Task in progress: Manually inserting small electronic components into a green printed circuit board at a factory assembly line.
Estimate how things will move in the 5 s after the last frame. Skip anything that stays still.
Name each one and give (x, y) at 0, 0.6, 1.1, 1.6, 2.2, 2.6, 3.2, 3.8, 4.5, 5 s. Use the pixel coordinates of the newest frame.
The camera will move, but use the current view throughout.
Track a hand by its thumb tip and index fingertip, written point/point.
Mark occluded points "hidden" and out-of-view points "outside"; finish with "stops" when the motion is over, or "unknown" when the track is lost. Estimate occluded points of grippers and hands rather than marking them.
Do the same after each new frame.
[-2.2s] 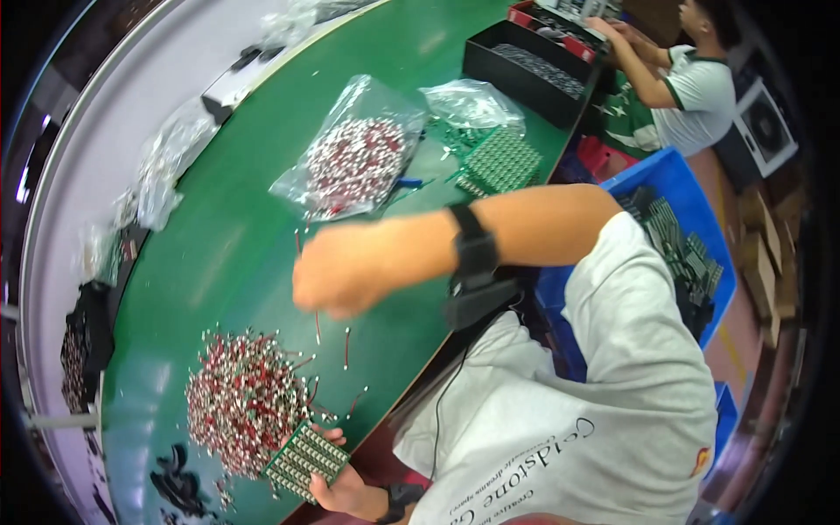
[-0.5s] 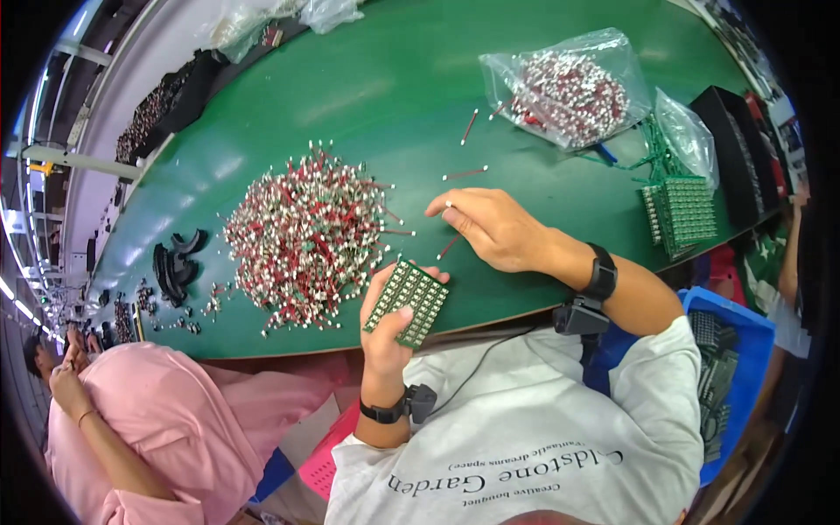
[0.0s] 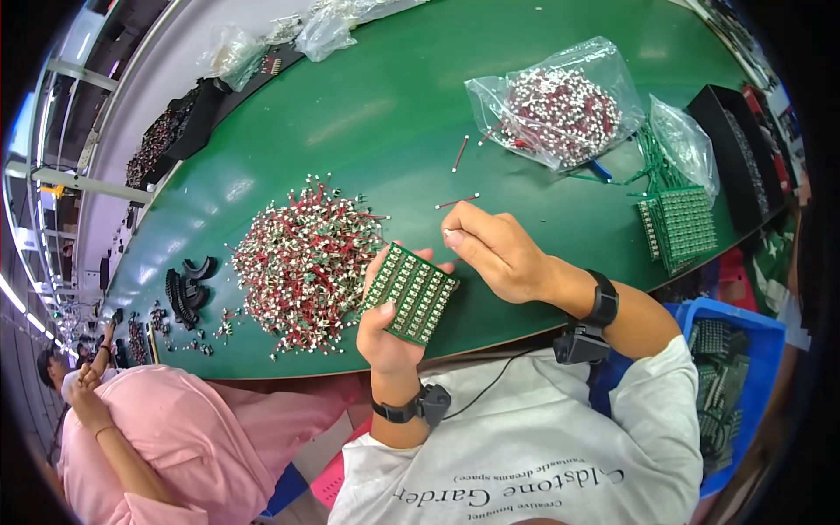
green circuit board panel: (409, 294) (418, 302) (427, 302) (426, 305) (377, 319) (318, 346) (374, 310) (419, 307) stops
red wire with white connectors: (453, 234) (438, 258) (458, 264) (455, 265) (408, 267) (403, 265) (395, 262) (434, 234) (443, 233) (424, 244)
red wire with white connectors: (400, 276) (400, 276) (400, 276) (400, 276) (400, 276) (382, 295) (421, 286) (430, 272) stops
left hand: (389, 304)/(398, 244) (417, 320)/(401, 250) (443, 320)/(412, 254) (449, 317)/(416, 261) (391, 331)/(356, 277) (311, 356)/(283, 311) (373, 319)/(343, 266) (432, 323)/(393, 262) (442, 318)/(396, 263) (448, 311)/(398, 259)
right hand: (452, 236)/(448, 242) (442, 260)/(432, 255) (444, 266)/(443, 261) (441, 266)/(442, 261) (436, 274)/(426, 259) (421, 298)/(419, 294) (434, 284)/(428, 279) (422, 278)/(427, 269) stops

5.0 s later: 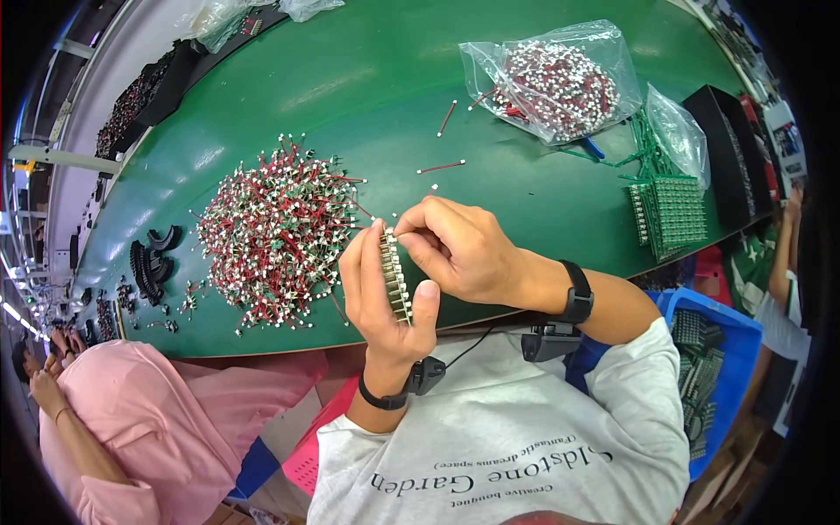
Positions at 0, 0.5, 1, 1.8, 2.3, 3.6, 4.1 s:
green circuit board panel: (395, 274) (385, 268) (329, 289) (386, 263) (396, 257) (394, 256) (333, 271)
red wire with white connectors: (400, 210) (381, 220) (364, 229) (391, 194) hidden hidden (354, 211)
red wire with white connectors: (413, 234) (409, 224) (405, 217) (398, 205) hidden hidden (363, 230)
red wire with white connectors: (441, 167) (441, 167) (441, 167) (441, 167) (441, 167) (441, 167) (419, 172)
left hand: (428, 282)/(374, 223) (408, 277)/(359, 218) (316, 295)/(301, 240) (391, 271)/(357, 210) (415, 272)/(379, 209) (410, 279)/(374, 209) (350, 284)/(301, 217)
right hand: (401, 240)/(408, 232) (400, 224)/(405, 218) (434, 240)/(424, 235) (410, 236)/(406, 227) (412, 234)/(412, 226) (411, 226)/(413, 220) (429, 183)/(422, 169)

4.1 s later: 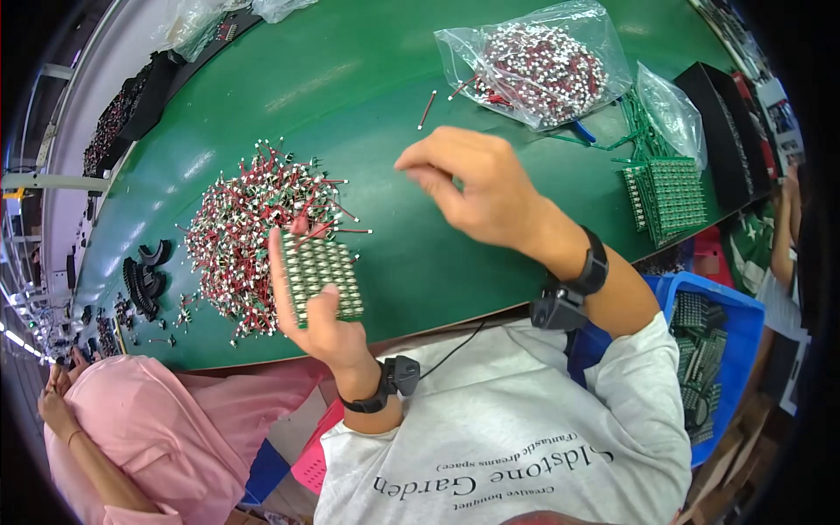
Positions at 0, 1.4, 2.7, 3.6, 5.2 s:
green circuit board panel: (322, 277) (377, 258) (341, 272) (372, 245) (361, 248)
red wire with white connectors: (339, 214) (399, 189) (334, 215) (376, 176) (366, 185)
red wire with white connectors: (349, 232) (400, 198) (349, 225) (383, 198) (369, 198)
red wire with white connectors: (404, 168) (405, 235) (351, 232) hidden (373, 198)
red wire with white connectors: (427, 109) (427, 109) (425, 105) (398, 222) (384, 218)
left hand: (339, 289)/(286, 224) (398, 268)/(351, 209) (354, 287)/(310, 224) (382, 255)/(340, 198) (371, 264)/(325, 203)
right hand: (414, 180)/(406, 166) (395, 242)/(399, 235) (430, 147)/(427, 140) (388, 236)/(388, 225) (393, 199)/(394, 183)

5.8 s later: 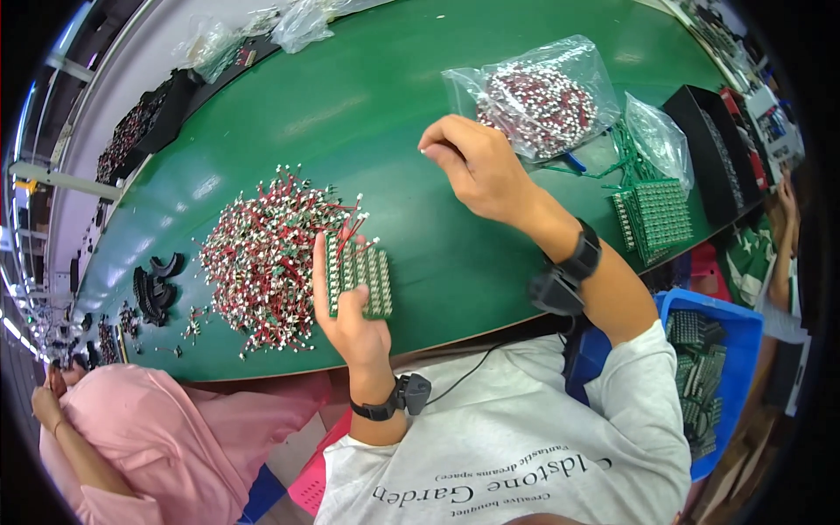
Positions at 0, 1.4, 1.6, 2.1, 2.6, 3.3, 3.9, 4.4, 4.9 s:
green circuit board panel: (358, 277) (384, 258) (386, 257) (387, 258) (383, 262) stops
red wire with white connectors: (350, 218) (401, 200) (405, 200) (406, 201) (407, 206) stops
red wire with white connectors: (353, 230) (404, 210) stops
red wire with white connectors: (357, 230) (408, 215) stops
red wire with white connectors: (366, 245) (411, 220) (423, 218) (425, 221) (425, 224) (417, 230) (414, 228) (420, 230) (404, 241)
red wire with white connectors: (430, 150) (397, 252) (398, 252) (397, 253) (394, 257) hidden hidden hidden hidden
left hand: (365, 290)/(325, 231) (406, 263)/(366, 223) (409, 261)/(372, 220) (405, 265)/(367, 221) (402, 269)/(367, 224) (398, 272)/(362, 230) (402, 274)/(367, 228) (400, 278)/(366, 230) (394, 273)/(358, 225)
right hand: (432, 150)/(428, 145) (405, 260)/(406, 250) (404, 256)/(404, 247) (404, 259)/(403, 249) (400, 263)/(401, 254) (405, 263)/(413, 258) (403, 268)/(395, 256) (406, 267)/(404, 258) (397, 261)/(398, 254)

